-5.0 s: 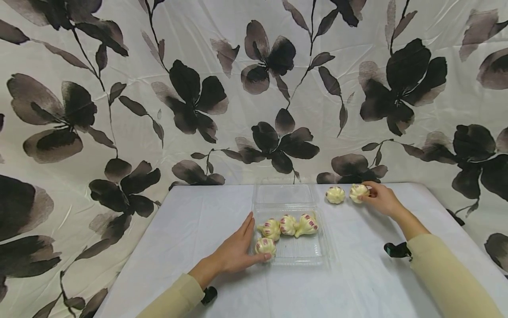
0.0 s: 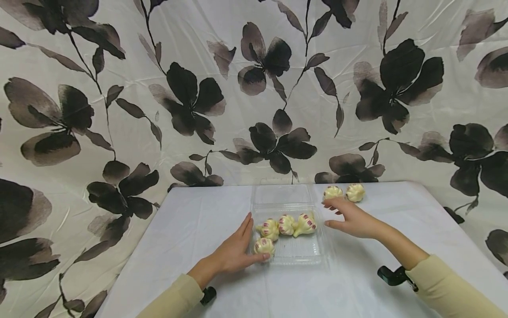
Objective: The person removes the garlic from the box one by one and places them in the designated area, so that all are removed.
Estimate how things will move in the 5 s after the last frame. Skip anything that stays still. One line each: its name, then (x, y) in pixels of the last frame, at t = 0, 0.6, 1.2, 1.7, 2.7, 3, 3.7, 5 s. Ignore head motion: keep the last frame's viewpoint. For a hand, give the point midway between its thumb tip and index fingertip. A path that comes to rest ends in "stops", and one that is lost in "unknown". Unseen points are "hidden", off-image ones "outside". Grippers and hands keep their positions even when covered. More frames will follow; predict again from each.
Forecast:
white garlic bulb with purple streaks: (306, 224) (306, 224) (305, 229) (305, 234) (307, 235) (307, 234) (310, 223) (334, 212)
right hand: (315, 212) (302, 218) (299, 227) (298, 233) (298, 235) (298, 233) (301, 223) (323, 211)

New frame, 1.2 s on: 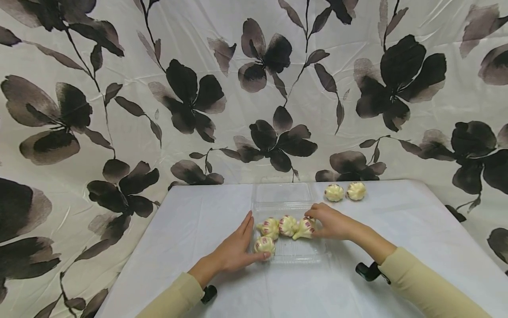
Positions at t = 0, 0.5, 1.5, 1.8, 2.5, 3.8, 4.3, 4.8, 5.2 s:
white garlic bulb with purple streaks: (306, 227) (306, 232) (308, 233) (308, 232) (311, 221) (334, 210) (345, 207) (356, 206) (367, 204)
right hand: (300, 225) (298, 231) (299, 233) (299, 231) (301, 221) (324, 209) (334, 207) (344, 205) (355, 204)

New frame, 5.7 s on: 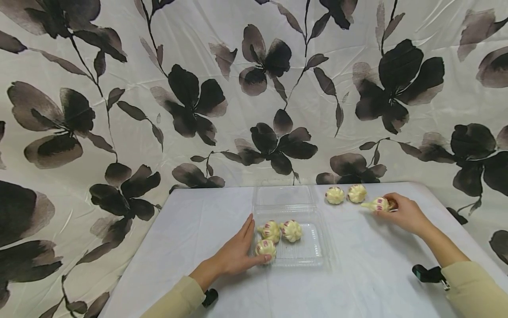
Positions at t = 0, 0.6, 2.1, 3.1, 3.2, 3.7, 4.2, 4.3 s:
white garlic bulb with purple streaks: (380, 206) (389, 198) (382, 191) stops
right hand: (369, 204) (379, 196) (372, 191) (379, 193) (379, 193) (381, 195) (376, 197) (374, 197)

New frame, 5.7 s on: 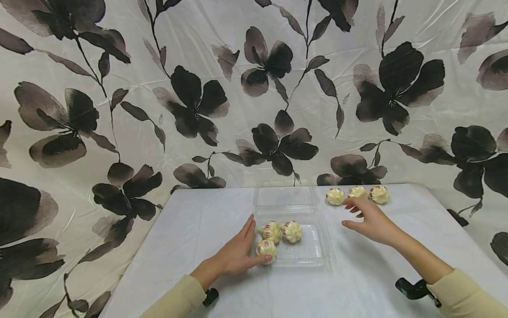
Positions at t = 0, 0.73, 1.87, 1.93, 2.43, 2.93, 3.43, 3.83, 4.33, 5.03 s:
white garlic bulb with purple streaks: (292, 232) (292, 232) (292, 232) (292, 232) (291, 230) (291, 231) (290, 231) (290, 228) (293, 224) (316, 221)
right hand: (333, 212) (312, 224) (288, 228) (287, 228) (282, 229) (280, 233) (281, 232) (281, 229) (283, 225) (306, 222)

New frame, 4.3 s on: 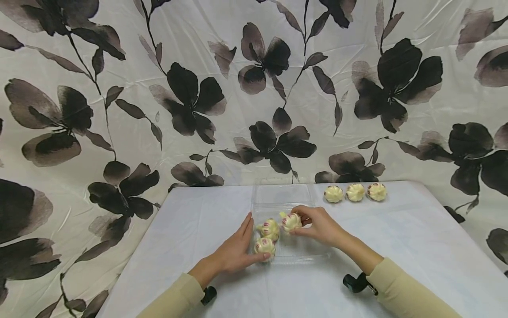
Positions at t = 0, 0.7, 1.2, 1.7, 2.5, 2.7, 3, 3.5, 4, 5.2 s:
white garlic bulb with purple streaks: (291, 223) (314, 219) (331, 220) (339, 219) stops
right hand: (281, 223) (304, 220) (320, 219) (329, 217) (330, 215) (329, 214) (328, 213) (329, 213) (337, 213) (312, 226)

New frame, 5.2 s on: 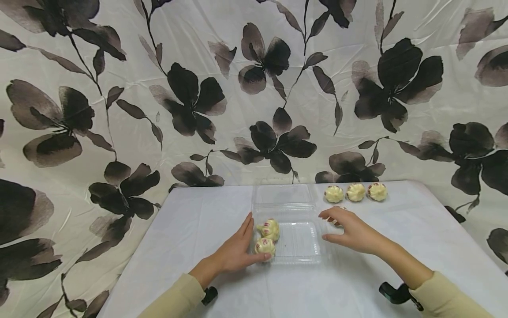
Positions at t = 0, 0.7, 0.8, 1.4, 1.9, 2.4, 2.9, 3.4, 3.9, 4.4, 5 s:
white garlic bulb with purple streaks: (269, 230) (269, 230) (269, 230) (269, 230) (269, 230) (269, 230) (271, 230) (275, 229) (282, 229) (296, 225) (321, 217)
right hand: (312, 226) (289, 231) (286, 231) (271, 227) (263, 227) (262, 228) (263, 229) (267, 228) (274, 228) (286, 224) (311, 215)

